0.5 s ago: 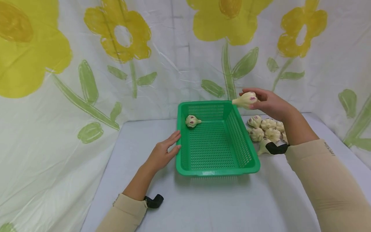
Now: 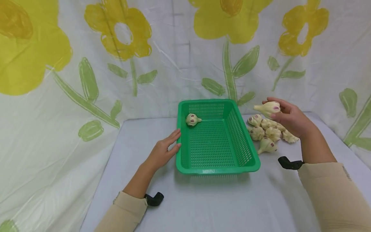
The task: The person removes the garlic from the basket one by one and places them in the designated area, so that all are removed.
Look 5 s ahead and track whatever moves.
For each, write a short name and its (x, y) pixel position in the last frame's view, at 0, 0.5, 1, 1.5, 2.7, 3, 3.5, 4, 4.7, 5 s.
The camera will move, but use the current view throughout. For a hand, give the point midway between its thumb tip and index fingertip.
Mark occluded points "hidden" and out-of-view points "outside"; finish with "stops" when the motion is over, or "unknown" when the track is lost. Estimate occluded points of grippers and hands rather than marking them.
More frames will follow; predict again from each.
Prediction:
white garlic bulb: (270, 109) (283, 124) (288, 132) (287, 136) (285, 144) stops
right hand: (266, 108) (281, 121) (285, 128) (286, 133) (282, 140) stops

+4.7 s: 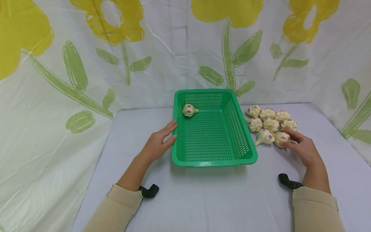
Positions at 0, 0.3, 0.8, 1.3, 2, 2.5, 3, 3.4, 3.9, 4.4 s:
right hand: (278, 135) (278, 135) (284, 132) (271, 119) (230, 104) (198, 109) (188, 106) (190, 103) (185, 112) (185, 113)

